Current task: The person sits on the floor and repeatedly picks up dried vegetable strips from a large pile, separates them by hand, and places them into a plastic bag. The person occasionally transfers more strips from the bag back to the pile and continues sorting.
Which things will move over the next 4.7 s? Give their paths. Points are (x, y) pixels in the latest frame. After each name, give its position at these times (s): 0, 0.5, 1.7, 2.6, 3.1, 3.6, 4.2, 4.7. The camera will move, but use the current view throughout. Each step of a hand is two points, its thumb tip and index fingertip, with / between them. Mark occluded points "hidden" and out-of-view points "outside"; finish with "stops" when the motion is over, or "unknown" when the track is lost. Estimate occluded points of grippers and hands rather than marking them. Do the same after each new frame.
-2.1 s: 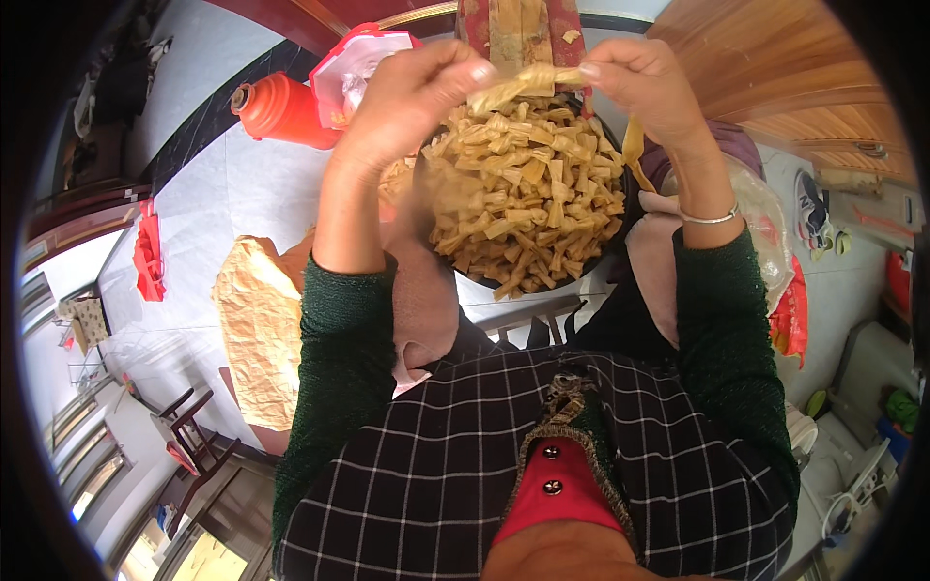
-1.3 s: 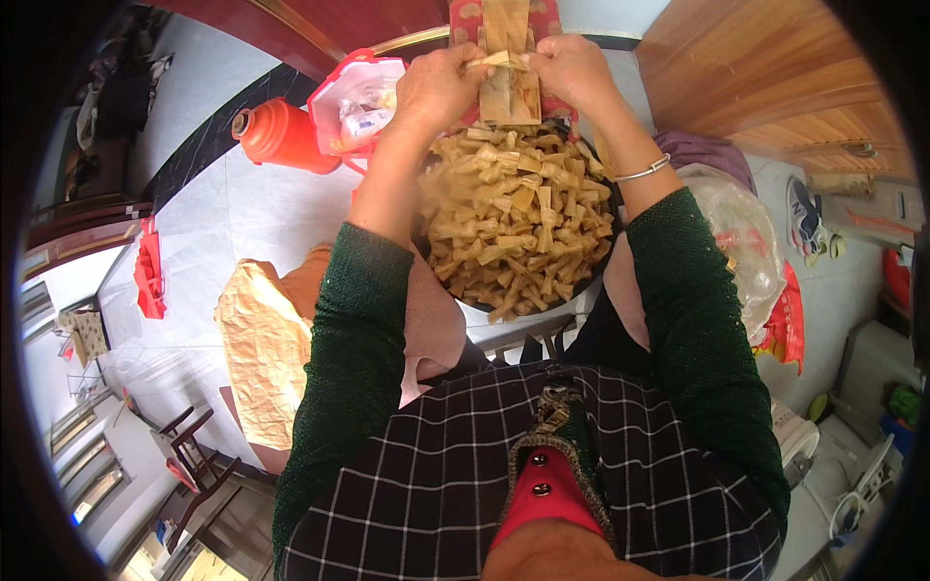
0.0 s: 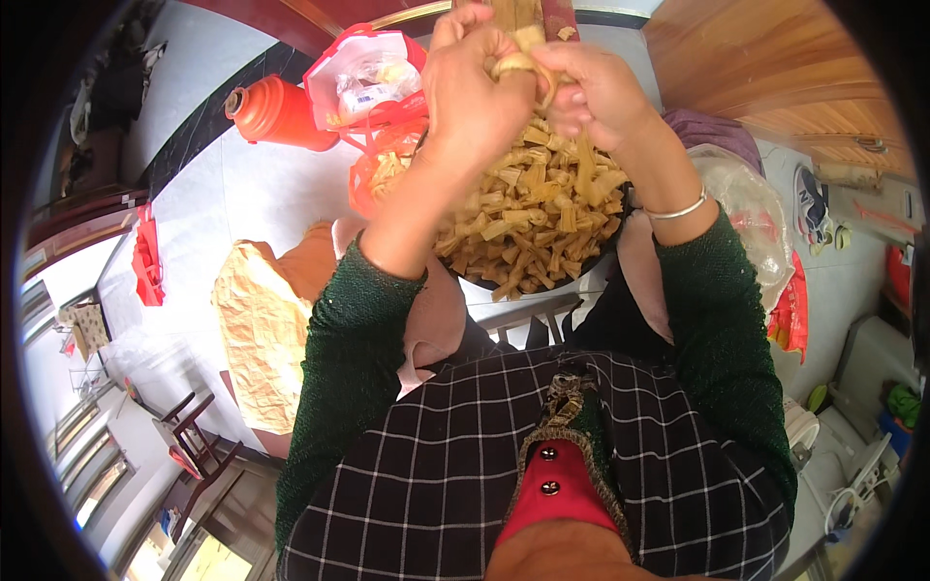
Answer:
long pale yellow dried strip: (532, 70) (530, 76) (530, 101) (511, 61) (499, 55) (540, 84) (541, 63) (539, 53)
left hand: (518, 62)/(518, 55) (507, 75)/(511, 74) (515, 118)/(501, 128) (492, 28)/(537, 57) (515, 40)/(512, 8) (511, 61)/(514, 66) (502, 58)/(500, 58) (461, 41)/(440, 97)
right hand: (533, 49)/(544, 83) (539, 79)/(518, 74) (545, 89)/(558, 103) (518, 48)/(509, 77) (534, 57)/(505, 66) (535, 61)/(560, 93) (574, 56)/(544, 57) (588, 45)/(573, 58)

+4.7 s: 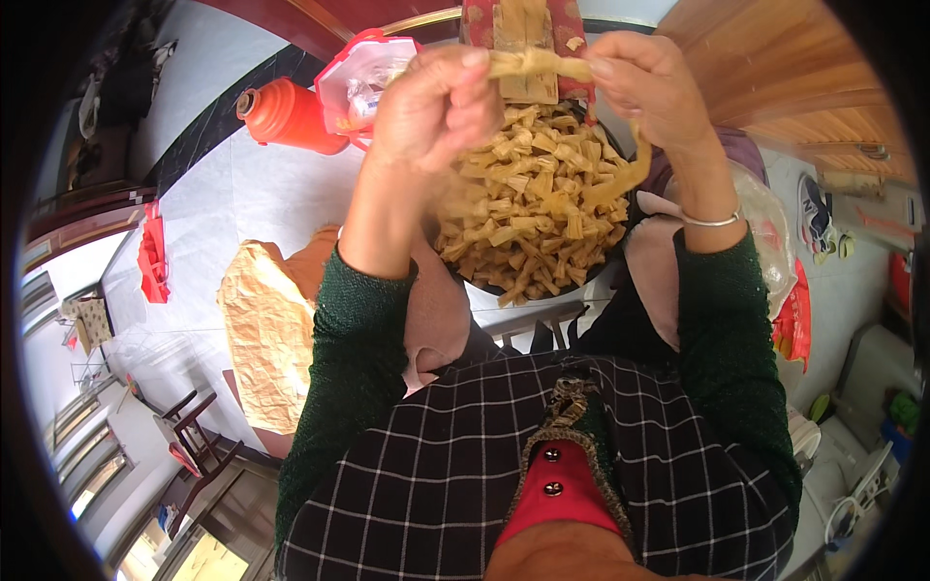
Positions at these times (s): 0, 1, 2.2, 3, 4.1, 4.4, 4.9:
long pale yellow dried strip: (549, 64) (520, 36) (528, 59) (529, 83) (546, 92) (631, 147) (555, 114)
left hand: (476, 51)/(454, 105) (505, 41)/(493, 37) (521, 46)/(543, 33) (505, 73)/(518, 81) (487, 95)/(475, 138) (555, 108)/(526, 66) (523, 139)/(508, 165)
right hand: (597, 57)/(581, 69) (545, 37)/(555, 44) (509, 73)/(515, 64) (537, 72)/(529, 77) (602, 70)/(599, 81) (559, 89)/(558, 92) (582, 89)/(562, 86)

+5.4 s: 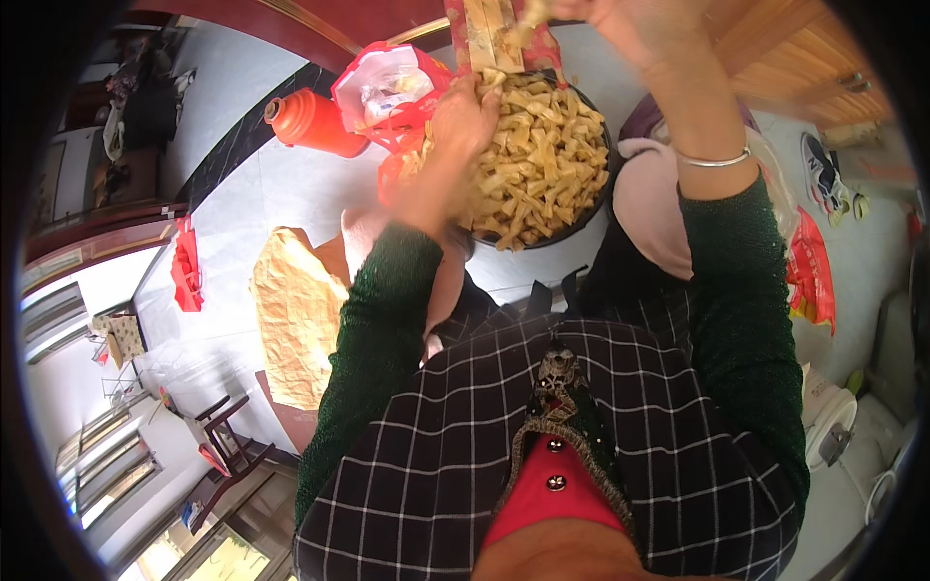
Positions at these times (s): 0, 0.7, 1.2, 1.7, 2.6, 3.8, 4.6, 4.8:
long pale yellow dried strip: (532, 17) (683, 166) (647, 148) (525, 242) hidden (556, 256) stops
left hand: (497, 91)/(479, 77) (529, 150)/(520, 124) (524, 171)/(511, 145) (470, 188)/(540, 178) (521, 298)/(537, 255) (529, 255)/(531, 257) (540, 250)/(529, 251) (560, 274)/(536, 269)
right hand: outside (695, 80)/(676, 88) (644, 127)/(622, 130) (534, 248)/(523, 263) (522, 300)/(533, 300) (547, 266)/(548, 261) (576, 249)/(561, 254) (576, 244)/(562, 250)

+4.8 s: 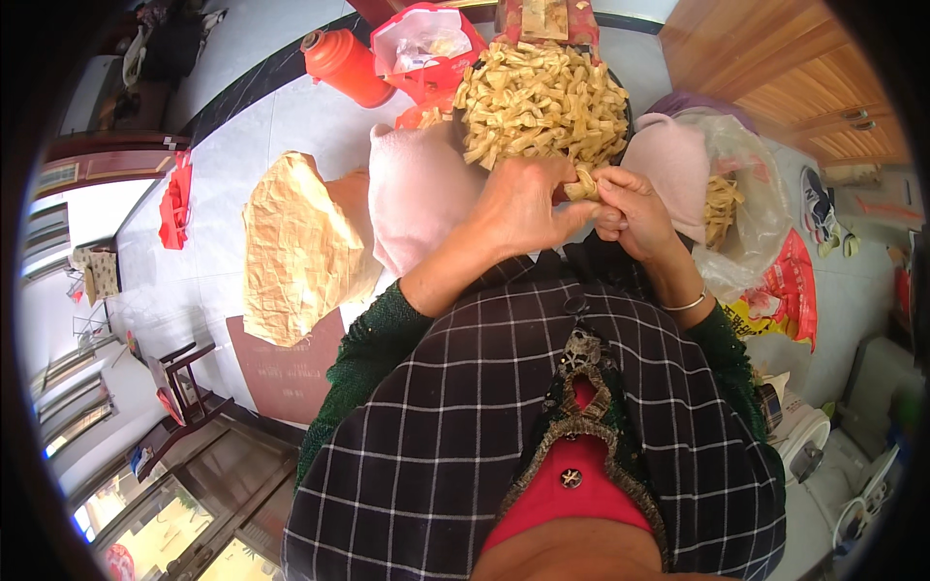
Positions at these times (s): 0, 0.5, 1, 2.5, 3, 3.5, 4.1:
long pale yellow dried strip: (584, 183) (592, 176) (574, 172) (538, 6) (567, 24) (562, 202) (562, 246)
left hand: (585, 200)/(562, 193) (548, 169)/(523, 199) (575, 195)/(576, 159) (531, 9)/(525, 5) (525, 15)/(528, 21) (571, 217)/(570, 218) (568, 270)/(567, 279)
right hand: (600, 178)/(587, 183) (647, 165)/(645, 177) (594, 163)/(589, 166) (555, 3)/(558, 13) (580, 16)/(561, 17) (573, 223)/(579, 212) (575, 280)/(585, 270)

